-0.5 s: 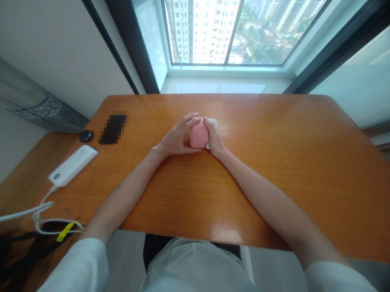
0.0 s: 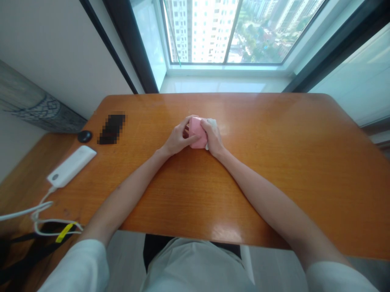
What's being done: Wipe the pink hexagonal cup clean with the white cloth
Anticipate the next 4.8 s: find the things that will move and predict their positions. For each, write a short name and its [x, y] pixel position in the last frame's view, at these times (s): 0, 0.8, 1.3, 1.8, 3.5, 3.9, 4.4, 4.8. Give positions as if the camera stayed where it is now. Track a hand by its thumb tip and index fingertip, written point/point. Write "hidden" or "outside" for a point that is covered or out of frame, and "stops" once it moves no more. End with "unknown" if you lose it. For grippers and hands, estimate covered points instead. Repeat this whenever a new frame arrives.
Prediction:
left hand: [201, 138]/[198, 119] [203, 151]/[199, 118] [201, 150]/[198, 114] [203, 149]/[199, 118] [202, 150]/[199, 117] [201, 148]/[196, 112] [203, 152]/[200, 116] [200, 140]/[197, 115]

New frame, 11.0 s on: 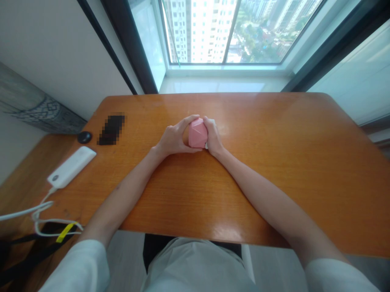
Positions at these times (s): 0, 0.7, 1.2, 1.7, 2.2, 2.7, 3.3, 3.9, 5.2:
left hand: [199, 149]/[197, 117] [199, 140]/[195, 120] [198, 142]/[195, 118] [197, 156]/[196, 116] [198, 151]/[195, 118] [200, 141]/[196, 120] [200, 142]/[195, 115] [198, 150]/[196, 119] [197, 156]/[197, 117]

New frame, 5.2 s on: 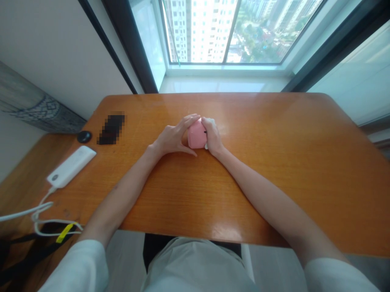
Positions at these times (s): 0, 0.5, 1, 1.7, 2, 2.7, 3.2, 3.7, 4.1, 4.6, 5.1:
left hand: [198, 156]/[198, 117] [198, 151]/[196, 119] [198, 151]/[196, 119] [199, 150]/[197, 117] [200, 148]/[197, 117] [199, 137]/[196, 120] [196, 141]/[194, 114] [200, 154]/[199, 116] [200, 155]/[198, 118] [203, 151]/[199, 117] [200, 138]/[198, 120]

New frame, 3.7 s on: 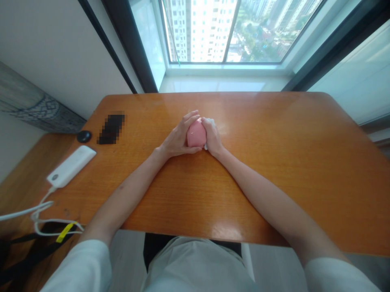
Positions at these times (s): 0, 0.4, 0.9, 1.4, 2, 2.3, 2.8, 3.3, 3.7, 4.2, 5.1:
left hand: [200, 153]/[199, 116] [201, 154]/[198, 118] [203, 151]/[199, 117] [200, 137]/[198, 119] [200, 145]/[196, 113] [203, 152]/[197, 115] [202, 151]/[199, 119] [202, 151]/[199, 119] [202, 151]/[199, 118] [204, 141]/[199, 118] [202, 152]/[201, 120]

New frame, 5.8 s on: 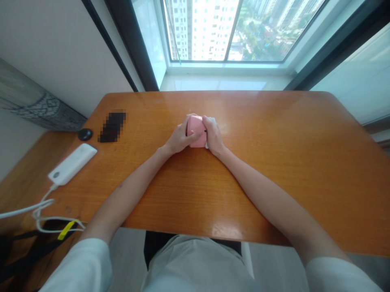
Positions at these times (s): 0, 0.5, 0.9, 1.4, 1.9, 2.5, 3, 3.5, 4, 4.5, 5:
left hand: [203, 138]/[199, 118] [203, 141]/[198, 113] [201, 151]/[202, 120] [201, 138]/[199, 117] [199, 140]/[197, 113] [202, 153]/[201, 120] [201, 137]/[199, 118] [200, 156]/[202, 120] [204, 150]/[201, 117] [202, 145]/[197, 112] [202, 152]/[201, 118]

